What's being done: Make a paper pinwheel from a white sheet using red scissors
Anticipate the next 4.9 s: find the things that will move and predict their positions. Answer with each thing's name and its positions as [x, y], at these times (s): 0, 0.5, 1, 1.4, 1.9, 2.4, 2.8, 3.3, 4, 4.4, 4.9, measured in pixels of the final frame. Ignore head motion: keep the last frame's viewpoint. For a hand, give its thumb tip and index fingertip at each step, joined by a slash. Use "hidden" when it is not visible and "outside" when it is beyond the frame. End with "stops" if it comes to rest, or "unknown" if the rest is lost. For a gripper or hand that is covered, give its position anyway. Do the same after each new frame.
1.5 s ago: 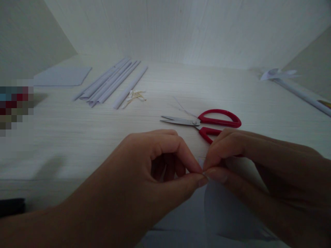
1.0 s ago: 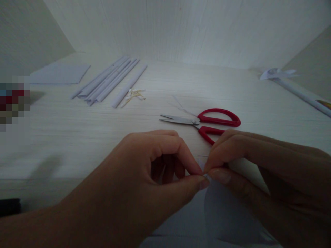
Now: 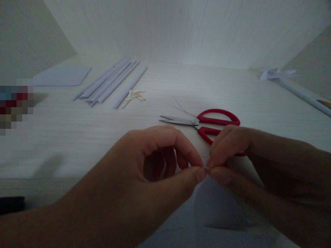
white paper sheet with slits: [211, 216] [209, 217] [206, 217] [205, 218] [202, 220] hidden [198, 219] [197, 218] [197, 218] [198, 218] [199, 216]
left hand: [222, 174]/[217, 181] [209, 174]/[204, 182] [203, 168]/[204, 181] [204, 174]/[207, 183] [223, 174]/[220, 191] unknown
right hand: [209, 168]/[214, 179] [206, 167]/[209, 175] [212, 162]/[209, 168] [211, 166]/[209, 172] [221, 175]/[212, 177] [224, 177]/[216, 194] [209, 167]/[209, 181] [214, 170]/[205, 178] [217, 176]/[209, 177] [217, 168]/[214, 174] [211, 164]/[209, 167]

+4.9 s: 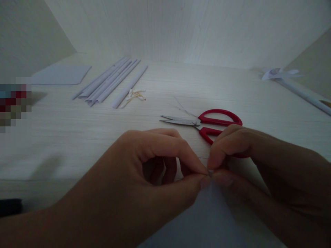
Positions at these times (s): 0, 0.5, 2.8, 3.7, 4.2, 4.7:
red-handled scissors: [206, 125] [206, 125] [206, 125] [213, 132] [245, 142] [259, 155]
white paper sheet with slits: [202, 222] [204, 223] [201, 218] [203, 219] [213, 206] [218, 195]
left hand: [206, 183]/[207, 193] [212, 184]/[221, 195] [199, 177]/[202, 182] [203, 167]/[201, 171] [204, 168]/[202, 170] [200, 169]/[200, 169]
right hand: [214, 167]/[212, 169] [222, 176]/[216, 173] [218, 132]/[218, 136] [213, 143]/[218, 136] [230, 154]/[236, 139] [242, 175]/[239, 147]

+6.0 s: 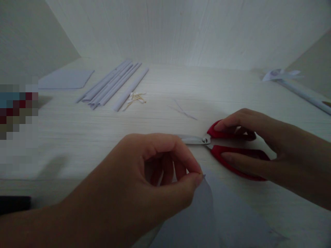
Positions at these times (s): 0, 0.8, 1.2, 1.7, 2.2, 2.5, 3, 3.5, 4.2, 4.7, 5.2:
white paper sheet with slits: [211, 219] [206, 221] [204, 215] [203, 215] [203, 215] [202, 214] [200, 216] [202, 214] [205, 218] [204, 222] [201, 218]
left hand: [204, 179]/[198, 188] [201, 182]/[196, 188] [203, 182]/[197, 185] [203, 180]/[198, 185] [200, 183]/[196, 188] [203, 179]/[210, 192] [203, 180]/[208, 190] [223, 173]/[223, 198] [202, 187]/[207, 194] [207, 185]/[202, 193] [201, 184]/[202, 187]
right hand: [215, 150]/[217, 142] [206, 184]/[206, 186] [207, 184]/[206, 189] [193, 180]/[192, 178] [208, 177]/[204, 183] [205, 174]/[206, 180] [205, 177]/[208, 182] [202, 174]/[210, 183] [207, 176]/[211, 185] [207, 180]/[215, 188] [208, 181]/[209, 176]

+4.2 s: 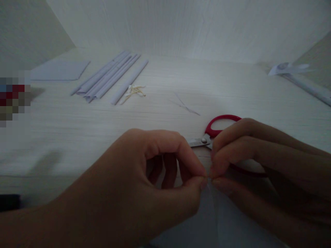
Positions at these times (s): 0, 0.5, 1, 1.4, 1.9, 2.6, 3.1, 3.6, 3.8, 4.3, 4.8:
red-handled scissors: [213, 142] [213, 142] [213, 142] [213, 142] [213, 142] hidden hidden hidden [242, 164] stops
white paper sheet with slits: [211, 222] [210, 225] [205, 220] [211, 225] [210, 223] [199, 209] [200, 208] [202, 205] hidden hidden hidden
left hand: [207, 187]/[213, 195] [213, 185]/[207, 194] [206, 183]/[206, 187] [206, 182]/[200, 186] [204, 179]/[200, 185] [198, 173]/[196, 177] [207, 161]/[199, 166] [207, 157]/[197, 161] [211, 162]/[198, 163] [211, 160]/[206, 163] [215, 171]/[207, 160]
right hand: [213, 176]/[217, 184] [213, 180]/[221, 189] [214, 181]/[214, 174] [211, 173]/[218, 186] [214, 172]/[210, 173] unknown

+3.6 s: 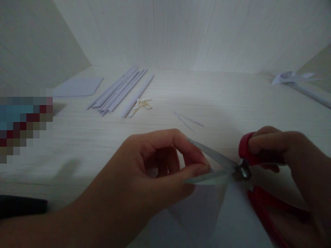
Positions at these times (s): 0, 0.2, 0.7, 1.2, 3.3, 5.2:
left hand: [211, 171]/[202, 175] [215, 176]/[203, 178] [215, 174]/[210, 178] [219, 185]/[211, 175] [223, 169]/[208, 177] [228, 172]/[208, 176]

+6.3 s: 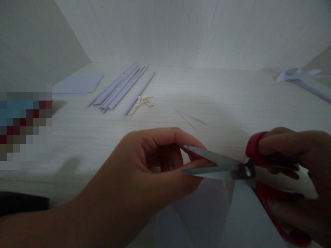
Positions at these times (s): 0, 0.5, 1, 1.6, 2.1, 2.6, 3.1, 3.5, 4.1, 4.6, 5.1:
white paper sheet with slits: [214, 218] [213, 214] hidden [210, 222] hidden [209, 222] hidden hidden hidden hidden hidden
left hand: [215, 175]/[213, 169] [214, 166]/[211, 170] [230, 162]/[215, 168] [216, 173]/[213, 170] [217, 176]/[217, 173] [212, 174]/[214, 173] [223, 172]/[218, 171] [217, 171]/[213, 168] [219, 172]/[218, 172] [222, 174]/[218, 171] [215, 174]/[213, 172]

